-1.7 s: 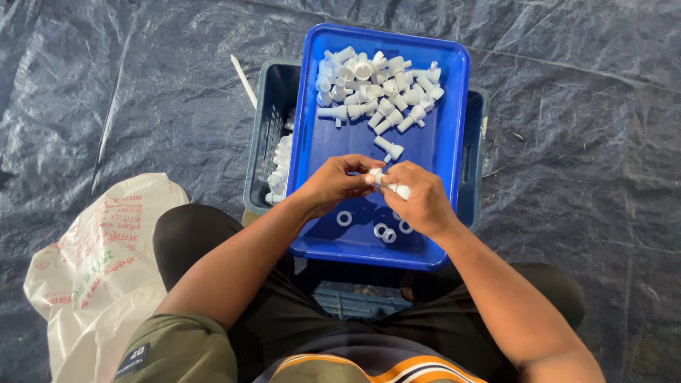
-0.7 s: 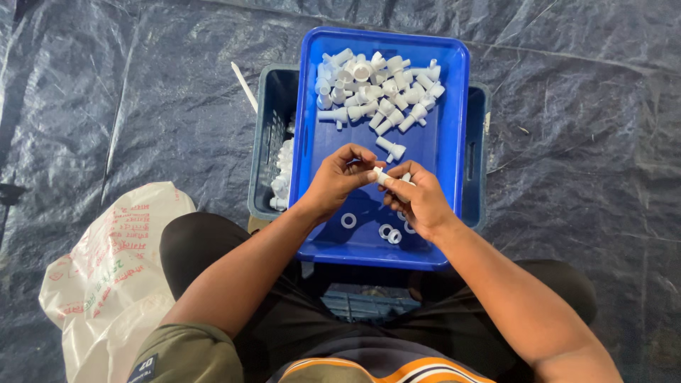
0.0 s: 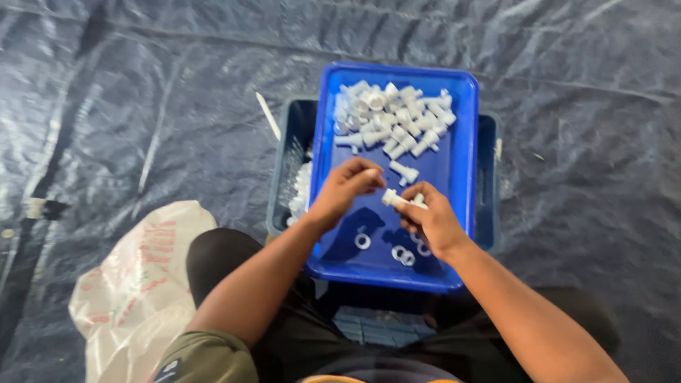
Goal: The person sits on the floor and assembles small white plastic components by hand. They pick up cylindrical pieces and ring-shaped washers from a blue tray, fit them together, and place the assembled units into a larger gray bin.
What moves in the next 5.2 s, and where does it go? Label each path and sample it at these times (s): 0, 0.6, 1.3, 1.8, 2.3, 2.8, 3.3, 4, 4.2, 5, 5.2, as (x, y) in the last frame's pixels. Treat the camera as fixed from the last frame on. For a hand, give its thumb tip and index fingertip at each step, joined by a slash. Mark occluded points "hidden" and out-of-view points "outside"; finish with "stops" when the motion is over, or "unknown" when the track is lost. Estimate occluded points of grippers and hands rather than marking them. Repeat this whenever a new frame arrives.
white plastic tap body: (408, 203) (403, 202) (410, 208) (403, 192) (399, 194) (401, 194) (403, 192) (401, 189) (404, 196) (407, 192) (403, 197)
white plastic ring nut: (390, 197) (385, 197) (392, 202) (384, 184) (380, 187) (383, 190) (384, 189) (384, 183) (385, 191) (389, 187) (386, 194)
left hand: (376, 176)/(381, 179) (386, 186)/(385, 193) (393, 212)/(396, 196) (388, 192)/(387, 178) (388, 196)/(387, 187) (391, 200)/(389, 186) (391, 198)/(389, 183) (392, 192)/(387, 177) (389, 204)/(389, 183) (396, 196)/(394, 176) (392, 207)/(397, 183)
right hand: (401, 203)/(404, 199) (395, 208)/(400, 200) (410, 190)/(401, 198) (411, 199)/(407, 186) (414, 190)/(406, 191) (416, 186)/(407, 190) (417, 184)/(407, 186) (405, 205)/(408, 185) (409, 199)/(405, 190) (411, 203)/(412, 185) (418, 185)/(400, 195)

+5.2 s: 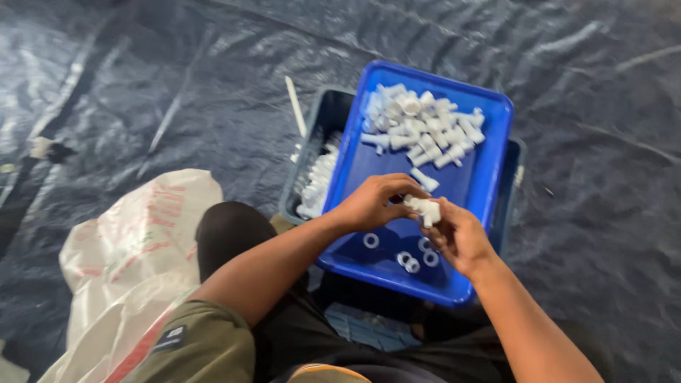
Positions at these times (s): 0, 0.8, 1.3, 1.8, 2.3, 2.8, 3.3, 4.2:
white plastic tap body: (427, 210) (389, 158) hidden hidden hidden hidden hidden hidden
white plastic ring nut: (412, 203) (375, 148) hidden hidden hidden hidden hidden hidden
white plastic tap body: (425, 180) (425, 180) (425, 180) (413, 192) (413, 193) (404, 195) (408, 197) (330, 170)
white plastic ring nut: (370, 240) (370, 240) (370, 240) (364, 215) (381, 188) (393, 181) (395, 190) hidden
blue plastic tray: (417, 181) (417, 181) (417, 181) (417, 181) (417, 181) (417, 181) (417, 181) (412, 167)
left hand: (416, 217)/(425, 195) (384, 161)/(384, 141) (313, 167)/(309, 162) (377, 237)/(382, 233) (391, 200)/(393, 189) (390, 177)/(405, 178) (393, 183)/(397, 191) (330, 148)/(322, 149)
right hand: (443, 201)/(423, 207) (427, 212)/(429, 190) (422, 219)/(419, 193) (419, 216)/(413, 202) (419, 207)/(424, 194) (408, 208)/(413, 193) (417, 208)/(415, 193) (475, 200)/(511, 188)

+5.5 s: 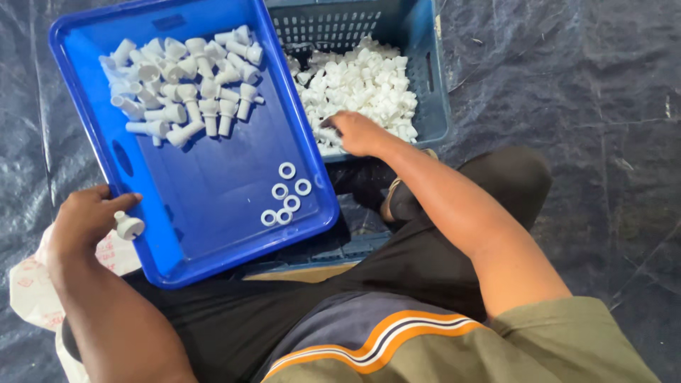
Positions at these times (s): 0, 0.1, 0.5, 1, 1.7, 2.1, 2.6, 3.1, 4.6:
white plastic tap body: (128, 226) (122, 221) (123, 232) (131, 225) (121, 216) (115, 208) (141, 193) (159, 192) (191, 153)
blue plastic tray: (197, 136) (190, 132) (187, 133) (180, 122) (182, 115) (180, 114) (210, 111) (227, 108) (226, 117)
left hand: (133, 200)/(120, 200) (128, 196)/(117, 198) (130, 203)/(111, 204) (139, 194)/(122, 198) (132, 181)/(108, 190) (124, 176)/(98, 179) (143, 167)/(122, 164) (164, 169)/(147, 168) (162, 130)/(172, 129)
right hand: (334, 138)/(316, 129) (340, 134)/(327, 125) (278, 134)/(267, 122) (261, 119)/(262, 119) (345, 127)/(336, 120) (363, 103)/(349, 101) (323, 179)/(331, 146) (340, 171)/(348, 142) (219, 182)/(211, 130)

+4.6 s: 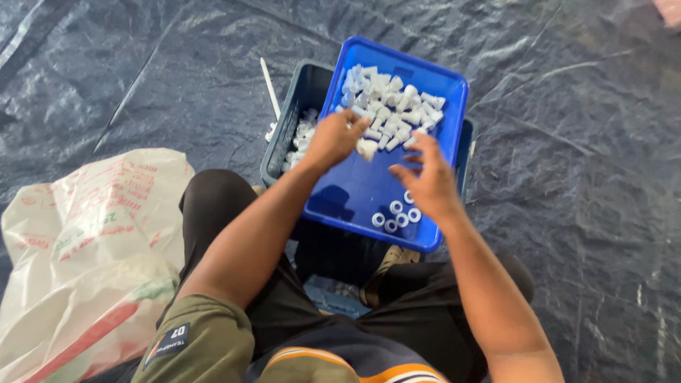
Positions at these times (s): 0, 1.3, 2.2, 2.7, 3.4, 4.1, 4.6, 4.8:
white plastic tap body: (365, 147) (378, 143) (388, 142) (394, 143) (405, 142) stops
white plastic ring nut: hidden (363, 138) (372, 135) hidden hidden hidden (387, 142) (389, 139)
left hand: (367, 123)/(358, 127) (364, 129)/(369, 134) (375, 131)/(375, 132) (382, 126)/(376, 131) (391, 146)/(393, 130) (389, 139)/(387, 136) (392, 146)/(391, 136) (393, 146)/(387, 134)
right hand: (393, 171)/(415, 136) (376, 151)/(383, 132) (382, 148)/(388, 137) (388, 149)/(396, 138) (398, 142)/(397, 142) (400, 151)/(405, 143) (403, 145)/(400, 144) (402, 144)/(403, 142)

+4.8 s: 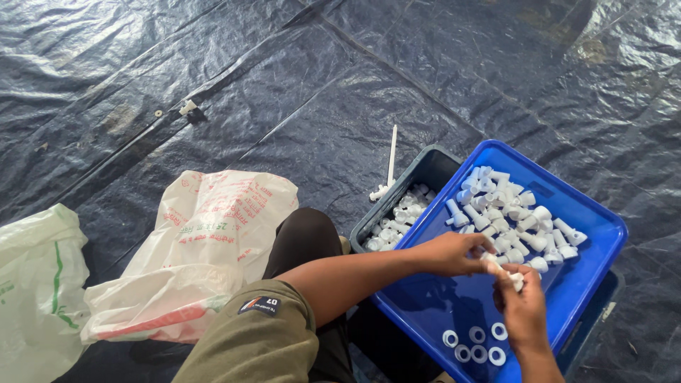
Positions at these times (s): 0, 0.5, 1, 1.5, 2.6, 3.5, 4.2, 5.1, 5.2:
white plastic tap body: (505, 274) (497, 274) (494, 276) (496, 276) (490, 270) hidden hidden hidden hidden
white plastic tap body: (505, 250) (505, 250) (505, 250) (505, 250) (505, 250) (505, 250) (486, 270) (501, 273) (506, 274)
white plastic ring nut: (450, 338) (450, 338) (450, 338) (450, 338) (450, 338) (450, 338) (450, 338) (466, 313) (468, 310)
left hand: (491, 272)/(488, 254) (487, 268)/(486, 261) (484, 280)/(491, 260) (482, 267)/(478, 257) (484, 278)/(494, 259) (397, 203)/(382, 191) (434, 297)/(441, 281) (457, 330)/(467, 328) (464, 316)/(471, 306)
right hand: (501, 272)/(503, 269) (498, 273)/(492, 270) (496, 272)/(485, 273) (493, 276)/(490, 272) (512, 265)/(489, 272) (472, 300)/(488, 277) (463, 295)/(462, 270) (494, 275)/(500, 261) (498, 271)/(504, 258)

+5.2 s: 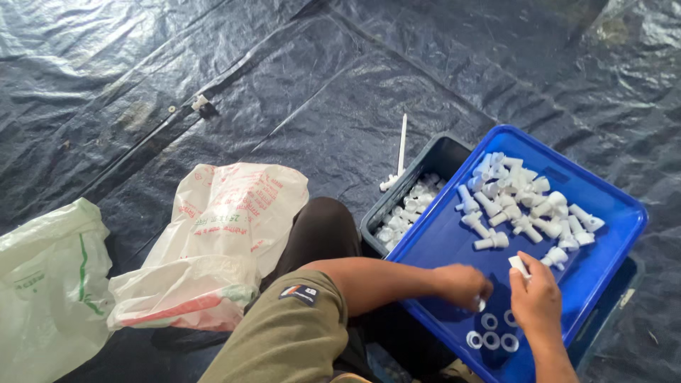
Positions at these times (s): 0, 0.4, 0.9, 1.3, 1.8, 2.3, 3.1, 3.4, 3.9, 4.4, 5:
white plastic tap body: (521, 268) (518, 274) (510, 277) (518, 266) (515, 267) (514, 270) (518, 272) (516, 274) (527, 273) (520, 271) (510, 271)
white plastic ring nut: (481, 303) (500, 262) (489, 264) (494, 254) (490, 252) (489, 256) (485, 258) (482, 260) (499, 259) (489, 257) (483, 258)
left hand: (477, 308)/(484, 298) (496, 256)/(500, 257) (486, 270)/(496, 262) (494, 251)/(498, 244) (493, 247)/(496, 243) (486, 254)/(497, 250) (478, 267)/(494, 249) (479, 265)/(489, 256) (489, 268)/(498, 257) (498, 249)/(495, 247) (492, 252)/(487, 254)
right hand: (513, 265)/(520, 251) (503, 272)/(512, 260) (494, 274)/(501, 267) (501, 262)/(504, 265) (498, 265)/(504, 262) (495, 268)/(506, 266) (495, 270)/(505, 269) (494, 273)/(506, 269) (507, 267)/(508, 268) (500, 269)/(505, 267) (513, 261)/(504, 268)

